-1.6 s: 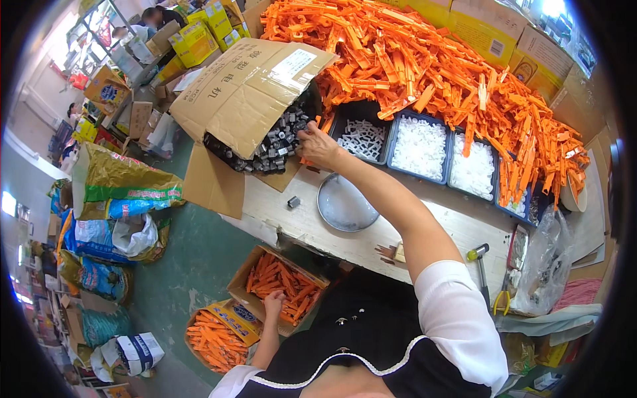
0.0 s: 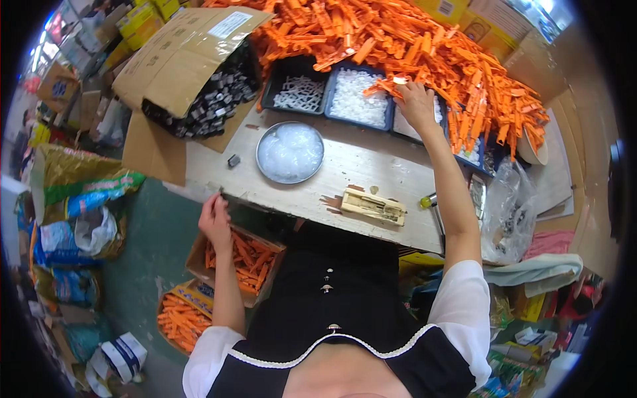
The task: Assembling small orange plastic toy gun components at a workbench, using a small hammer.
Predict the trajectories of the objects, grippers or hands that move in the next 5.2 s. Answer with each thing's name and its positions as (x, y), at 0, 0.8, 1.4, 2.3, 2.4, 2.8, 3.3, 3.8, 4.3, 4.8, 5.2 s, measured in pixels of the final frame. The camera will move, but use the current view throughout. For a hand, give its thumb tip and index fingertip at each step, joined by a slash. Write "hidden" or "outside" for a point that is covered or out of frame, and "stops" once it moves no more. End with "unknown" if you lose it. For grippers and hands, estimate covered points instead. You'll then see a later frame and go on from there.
small grey metal block: (234, 161) (233, 162) (263, 165) (358, 198) stops
orange plastic toy gun shell half: hidden (390, 191) (366, 201) (370, 204) stops
small white plastic gear: hidden hidden hidden hidden hidden hidden hidden hidden hidden (348, 88) (372, 137)
left hand: (219, 200)/(220, 194) (237, 166)/(232, 156) (262, 170)/(257, 158) (351, 198)/(349, 192) (349, 197)/(346, 193) (349, 198)/(345, 198) (348, 197)/(345, 196) (350, 186)/(348, 181) (348, 94)/(338, 86) (353, 83)/(351, 81) (371, 136)/(377, 130)
right hand: (399, 98)/(398, 89) (399, 194)/(395, 186) (367, 208)/(361, 194) (384, 208)/(384, 199) (385, 207)/(385, 198) (384, 207)/(384, 197) (384, 207)/(383, 198) (447, 194)/(447, 187) (469, 193)/(472, 190) (476, 194)/(476, 193) (468, 189)/(468, 186)

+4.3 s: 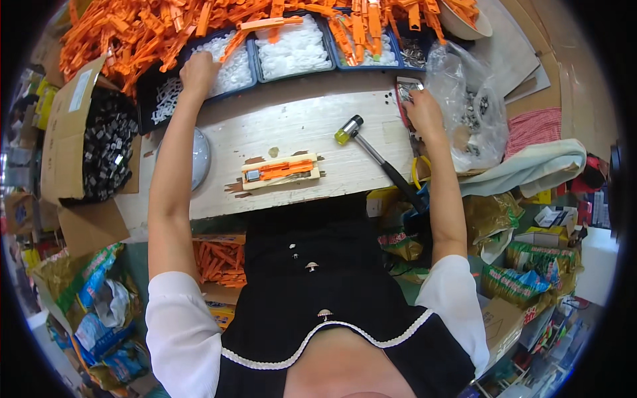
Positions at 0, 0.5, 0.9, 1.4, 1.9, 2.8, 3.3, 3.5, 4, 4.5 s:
small white plastic gear: hidden (211, 63) (238, 104) (274, 179) (272, 181) (263, 169) hidden hidden hidden hidden
left hand: (220, 66)/(208, 64) (211, 55)/(212, 54) (234, 104)/(242, 93) (276, 185)/(274, 162) (276, 185)/(272, 162) (263, 170)/(263, 159) (269, 168)/(267, 161) (273, 168)/(267, 159) (279, 57)/(282, 55) (274, 53)/(278, 50)
right hand: (408, 102)/(412, 97) (419, 100)/(419, 98) (399, 99)/(397, 96) (280, 169)/(279, 165) (276, 176)/(276, 173) (280, 166)/(279, 164) (284, 158)/(283, 153) (321, 133)/(322, 129) (358, 134)/(359, 131) (348, 129)/(347, 127)

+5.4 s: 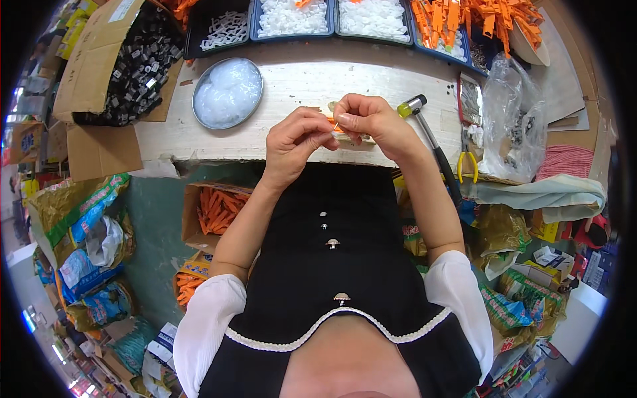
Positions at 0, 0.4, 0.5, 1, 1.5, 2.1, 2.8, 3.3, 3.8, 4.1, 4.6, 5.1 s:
small light green gear: hidden hidden hidden hidden hidden hidden (408, 70) (346, 108) (339, 112) (335, 116) (331, 112) hidden
thin metal pin: hidden hidden hidden hidden hidden hidden hidden (354, 102) (345, 104) (340, 108) (335, 112) hidden
left hand: (329, 135)/(333, 129) (325, 130)/(329, 126) (326, 127)/(331, 124) (324, 130)/(325, 115) (332, 122)/(332, 112) (445, 48)/(446, 48) (408, 72)/(410, 68) (340, 111)/(344, 101) (336, 114)/(336, 107) (329, 118)/(332, 111) stops
right hand: (336, 116)/(337, 122) (339, 124)/(338, 123) (341, 129)/(341, 125) (341, 130)/(339, 125) (424, 103)/(423, 99) (466, 103)/(468, 102) (462, 94)/(461, 92) (362, 95)/(357, 96) (352, 95)/(348, 98) (345, 102)/(339, 105) (348, 114)/(345, 112) (356, 121)/(357, 117)

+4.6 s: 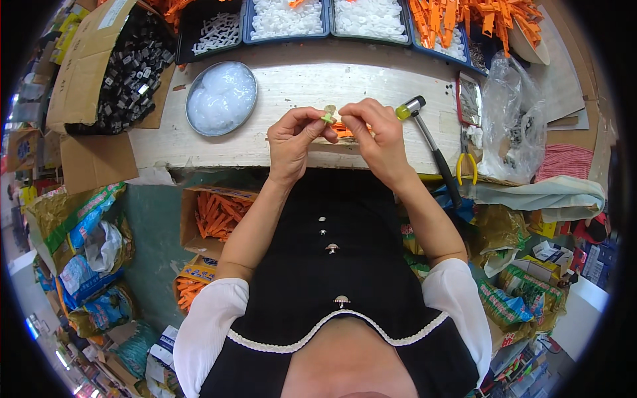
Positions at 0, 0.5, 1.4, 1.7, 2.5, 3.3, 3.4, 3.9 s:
left hand: (322, 123)/(324, 116) (324, 126)/(323, 118) (326, 133)/(325, 128) (328, 132)/(330, 124) (238, 35)/(233, 29) (218, 35)/(221, 31) (215, 34)/(219, 30) (202, 20)/(202, 11)
right hand: (345, 119)/(342, 117) (353, 125)/(354, 121) (349, 123)/(346, 121) (493, 101)/(494, 96) (505, 137)/(503, 133) (508, 131)/(508, 131) (513, 127)/(511, 125) (505, 115)/(503, 118)

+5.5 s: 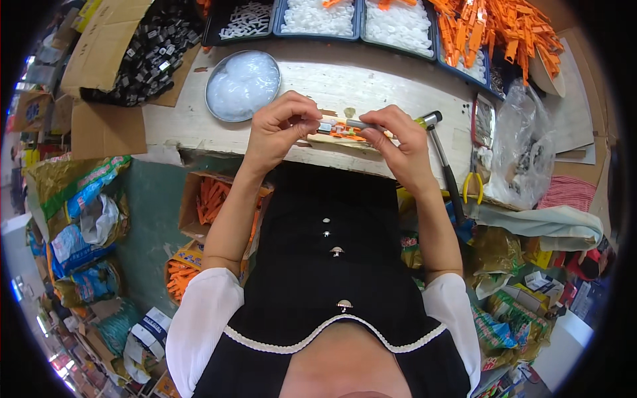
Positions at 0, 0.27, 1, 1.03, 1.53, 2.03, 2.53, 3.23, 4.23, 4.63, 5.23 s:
orange plastic toy gun shell half: hidden hidden hidden hidden hidden hidden hidden hidden (464, 35) (471, 44) (380, 108)
grey plastic plunger rod: (320, 121) (335, 129) (343, 141) (343, 141) (352, 136) (360, 132) (356, 130) (356, 132) (355, 135) (354, 135) hidden
metal coil spring: (356, 124) (353, 129) (357, 139) (357, 139) (361, 137) (378, 135) (373, 134) (373, 136) (371, 139) (371, 139) hidden
left hand: (316, 125)/(319, 117) (326, 132)/(331, 123) (335, 141)/(341, 136) (335, 141)/(341, 136) (345, 140)/(351, 134) (349, 138)/(350, 124) (350, 138)/(349, 126) (349, 138)/(348, 131) (348, 139)/(346, 136) (346, 140)/(347, 136) (351, 132)/(358, 110)
right hand: (368, 134)/(367, 122) (366, 136)/(365, 125) (370, 138)/(365, 130) (369, 139)/(364, 130) (368, 140)/(362, 134) (390, 138)/(390, 137) (383, 137)/(383, 137) (383, 136)/(383, 138) (446, 41)/(453, 40) (469, 44)/(468, 43) (360, 126)/(361, 116)

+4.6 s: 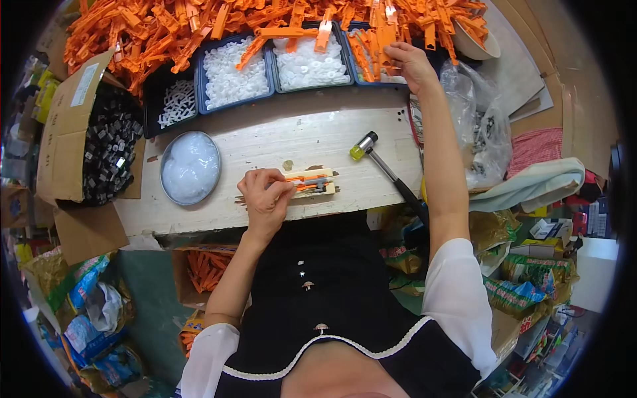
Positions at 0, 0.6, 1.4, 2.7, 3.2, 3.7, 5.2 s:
orange plastic toy gun shell half: (386, 48) (308, 156) (298, 181) (301, 179) (297, 178) (298, 180) (306, 179)
small hammer with yellow tip: (391, 175) (391, 175) (387, 171) (369, 179) (344, 189) (337, 181) (368, 131)
left hand: (292, 190)/(291, 188) (291, 185)/(288, 164) (269, 191)/(278, 177) (259, 191)/(295, 182) (264, 191)/(297, 185) (269, 186)/(281, 166) (301, 199)/(306, 184)
right hand: (384, 49)/(383, 48) (294, 180)/(294, 169) (380, 159)/(381, 157) (367, 181)/(367, 172) (348, 192)/(347, 180) (337, 187)/(334, 176) (365, 134)/(365, 125)

